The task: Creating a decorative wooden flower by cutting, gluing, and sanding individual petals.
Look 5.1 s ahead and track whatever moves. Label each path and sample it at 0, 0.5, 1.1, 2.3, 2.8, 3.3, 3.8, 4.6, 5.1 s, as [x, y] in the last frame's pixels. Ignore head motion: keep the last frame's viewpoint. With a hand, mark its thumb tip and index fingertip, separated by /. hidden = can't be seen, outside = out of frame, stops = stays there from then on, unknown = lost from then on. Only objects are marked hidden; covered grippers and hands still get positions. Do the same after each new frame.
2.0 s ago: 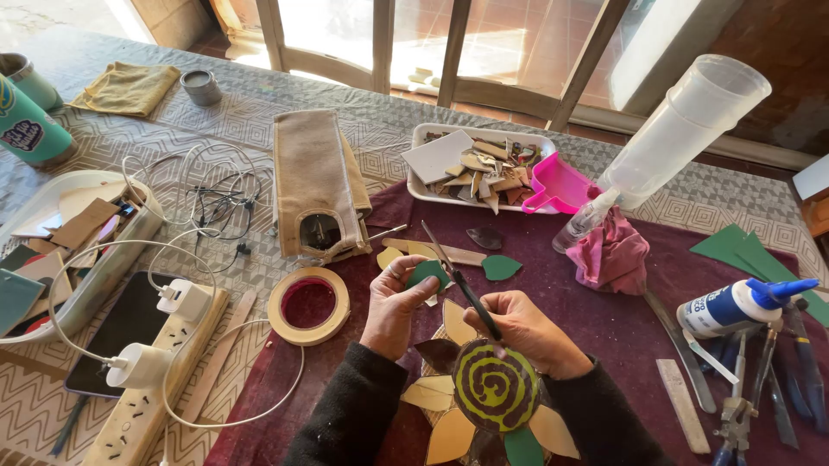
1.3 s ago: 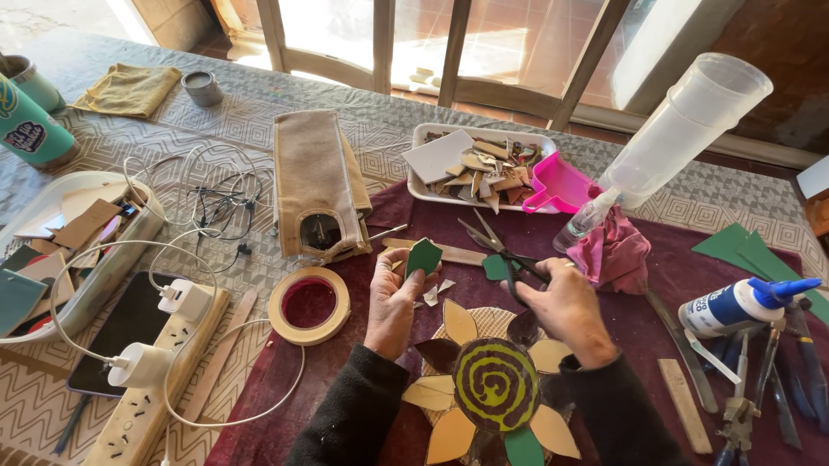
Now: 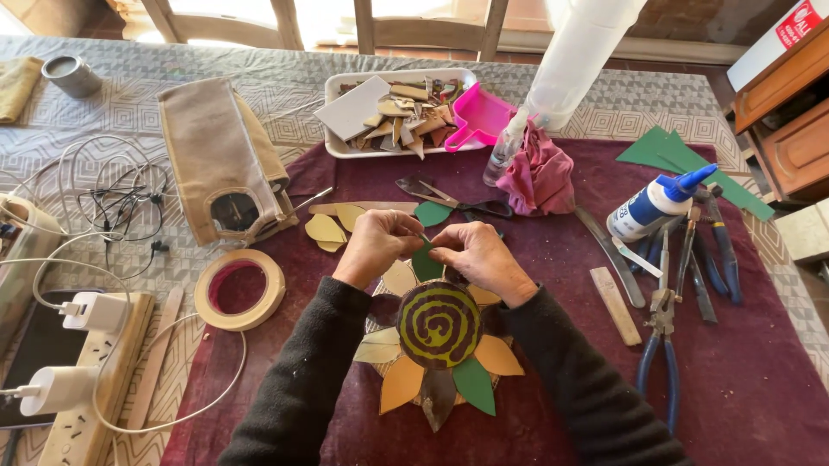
roll of masking tape: [240, 289] [240, 289] [240, 289] [242, 290] [276, 322] outside outside outside outside
strip of masking tape: hidden hidden hidden hidden hidden hidden hidden [375, 463] outside
left hand: [421, 244]/[420, 233] [422, 247]/[424, 234] [424, 244]/[425, 235] [244, 299]/[252, 271] [296, 382]/[282, 381] outside outside outside outside
right hand: [433, 255]/[429, 249] [432, 266]/[439, 254] [433, 275]/[437, 261] [495, 336]/[507, 314] [345, 363]/[337, 267] outside outside outside/[449, 400] outside

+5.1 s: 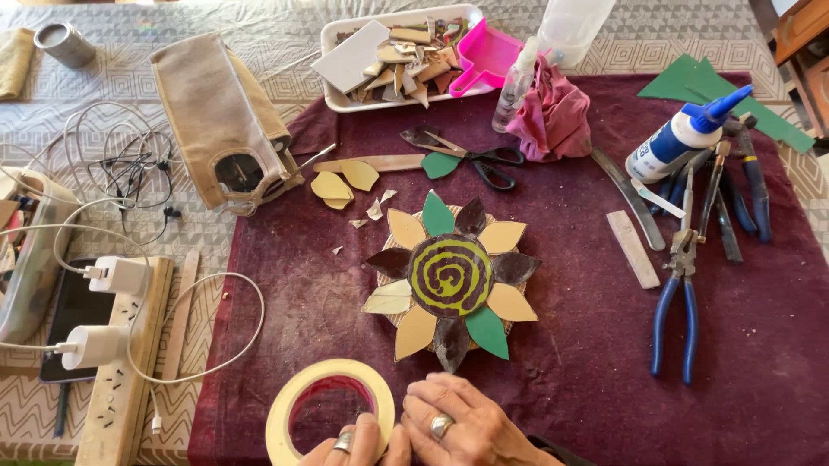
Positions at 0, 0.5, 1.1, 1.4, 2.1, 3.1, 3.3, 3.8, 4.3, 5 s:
green petal: [487, 331] [487, 331] [487, 331] [488, 326] [500, 227] [505, 203] [507, 204] [499, 190] [509, 189] [530, 230]
roll of masking tape: [330, 416] [267, 278] [289, 275] stops
strip of masking tape: [454, 404] [550, 408] [544, 352] [544, 352] [558, 270] [539, 208] [532, 208] [517, 224] [532, 211] [551, 195]
left hand: [381, 422]/[397, 426] [303, 308]/[311, 257] [431, 369]/[445, 341] [484, 372]/[493, 342] [498, 216]/[505, 208] [495, 195]/[498, 197] [497, 194]/[505, 197] [487, 187]/[487, 190] [497, 191]/[494, 195] [521, 218]/[511, 189]
right hand: [415, 434]/[410, 419] [528, 389]/[535, 387] [508, 351]/[525, 353] [509, 355]/[531, 355] [581, 253]/[554, 249] [536, 208]/[534, 203] [520, 219]/[529, 216] [526, 229]/[510, 225] [537, 226]/[538, 165] [552, 203]/[547, 189]

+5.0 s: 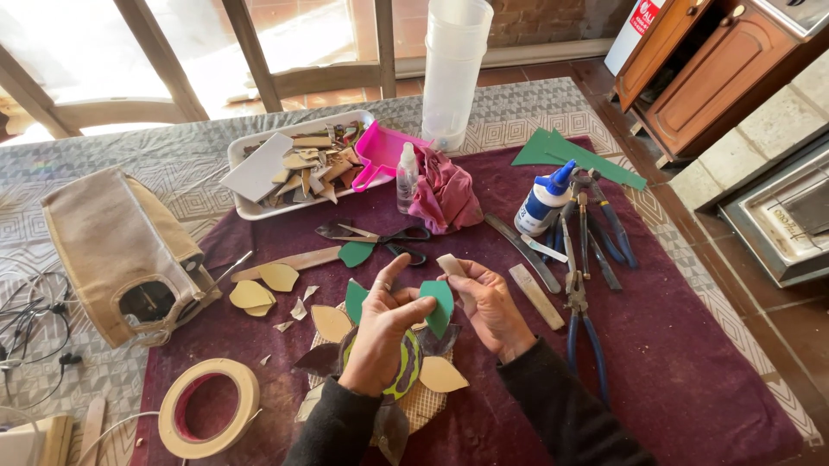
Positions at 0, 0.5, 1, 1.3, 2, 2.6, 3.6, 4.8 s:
green petal: [438, 306] [441, 303] [441, 301] [437, 300] [439, 305] [438, 303] [434, 301] [420, 290]
strip of masking tape: [452, 268] [437, 279] [434, 276] [434, 276] [432, 278] [431, 279] [428, 276] [421, 273]
left hand: [425, 299]/[411, 273] [431, 297]/[429, 283] [423, 292]/[424, 283] [419, 291]/[422, 282] [423, 295]/[416, 272] [423, 294]/[419, 277] [416, 291]/[418, 282] [402, 284]/[404, 276]
right hand: [454, 275]/[448, 263] [449, 287]/[434, 270] [452, 289]/[440, 273] [452, 292]/[439, 274] [448, 294]/[434, 281] [448, 297]/[433, 284] [442, 298]/[431, 296] [442, 287]/[427, 286]

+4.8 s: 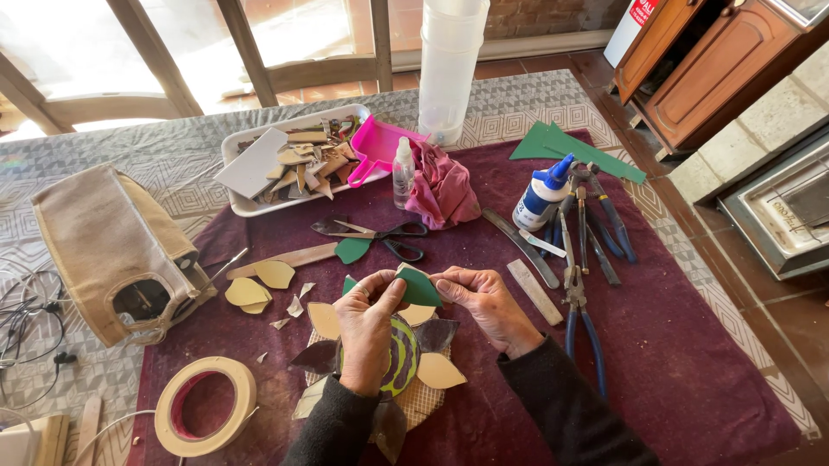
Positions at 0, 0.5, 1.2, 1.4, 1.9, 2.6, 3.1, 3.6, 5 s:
green petal: [418, 287] [415, 287] [409, 282] [412, 282] [415, 291] [419, 288] [419, 291] [416, 295] [380, 279]
strip of masking tape: [418, 271] [416, 270] [421, 274] [427, 274] [430, 278] [435, 274] [436, 278] [436, 279] [396, 266]
left hand: [400, 282]/[401, 274] [395, 280]/[398, 275] [390, 277]/[390, 271] [393, 278]/[393, 271] [399, 280]/[406, 266] [385, 270]/[411, 274] [393, 275]/[412, 277] [390, 272]/[409, 274] [379, 274]/[386, 270]
right hand: [440, 285]/[425, 284] [439, 286]/[425, 286] [432, 300]/[428, 299] [432, 299]/[429, 293] [437, 295]/[433, 296] [445, 290]/[445, 283] [441, 293]/[440, 288] [441, 294]/[438, 287] [424, 300]/[442, 257]

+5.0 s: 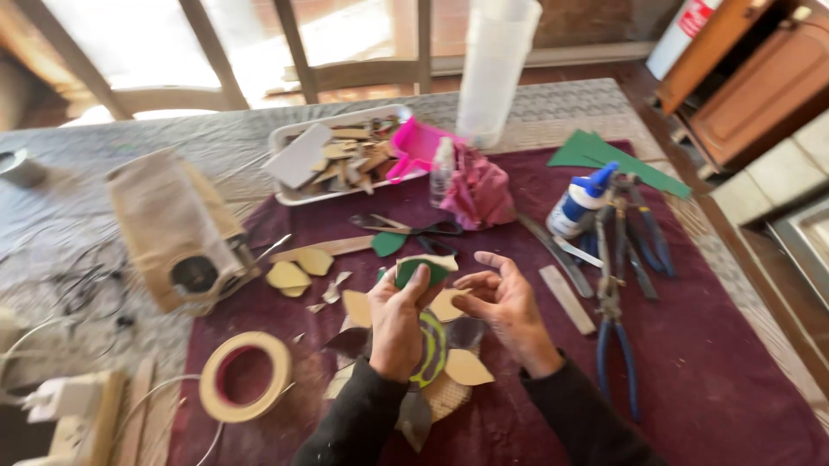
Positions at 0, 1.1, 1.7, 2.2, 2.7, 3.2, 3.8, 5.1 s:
black-handled scissors: [412, 230] [443, 231] [432, 265] [432, 264] [432, 265] [431, 265] [428, 267] [439, 274]
green petal: [420, 272] [343, 246] [376, 254] [380, 255] [383, 256] [380, 257] [383, 259] [368, 253]
strip of masking tape: [437, 260] [359, 230] [399, 244] [404, 245] [407, 247] [405, 248] [405, 252] [387, 241]
left hand: [419, 267]/[427, 264] [349, 245]/[348, 237] [385, 255]/[386, 242] [390, 257]/[390, 243] [394, 258]/[395, 245] [392, 257]/[394, 245] [399, 261]/[397, 245] [370, 250]/[369, 242]
right hand: [461, 296]/[479, 256] [449, 258]/[477, 245] [443, 311]/[459, 277] [445, 308]/[464, 277] [445, 310]/[466, 283] [450, 302]/[471, 287] [444, 308]/[470, 285] [460, 313]/[478, 299]

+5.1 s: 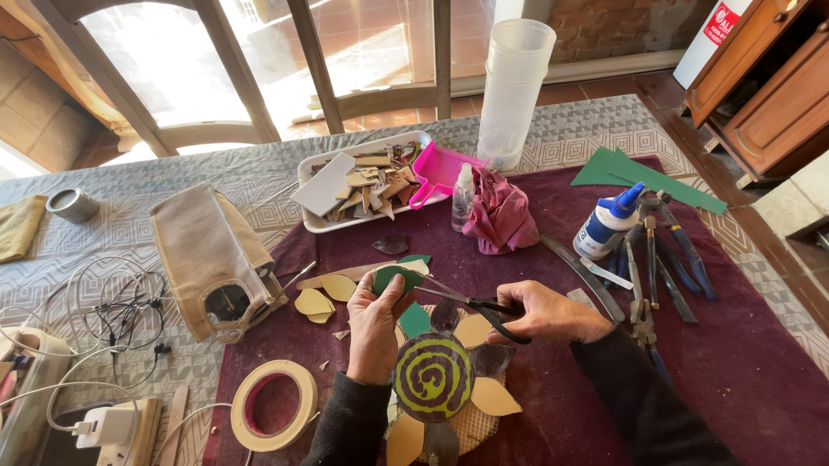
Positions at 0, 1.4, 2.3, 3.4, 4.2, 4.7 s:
green petal: [395, 280] [417, 285] [423, 289] [426, 293] [435, 298] [435, 298]
strip of masking tape: [413, 267] [437, 272] [444, 280] [445, 284] stops
left hand: [396, 276]/[395, 268] [417, 281]/[420, 269] [427, 287]/[427, 278] [430, 290]/[432, 283] [440, 295]/[440, 290] [441, 297]/[439, 289]
right hand: [489, 340]/[507, 325] [490, 335]/[500, 304] [485, 338]/[494, 319] [485, 337]/[498, 312] [489, 334]/[505, 316] [495, 318]/[508, 313]

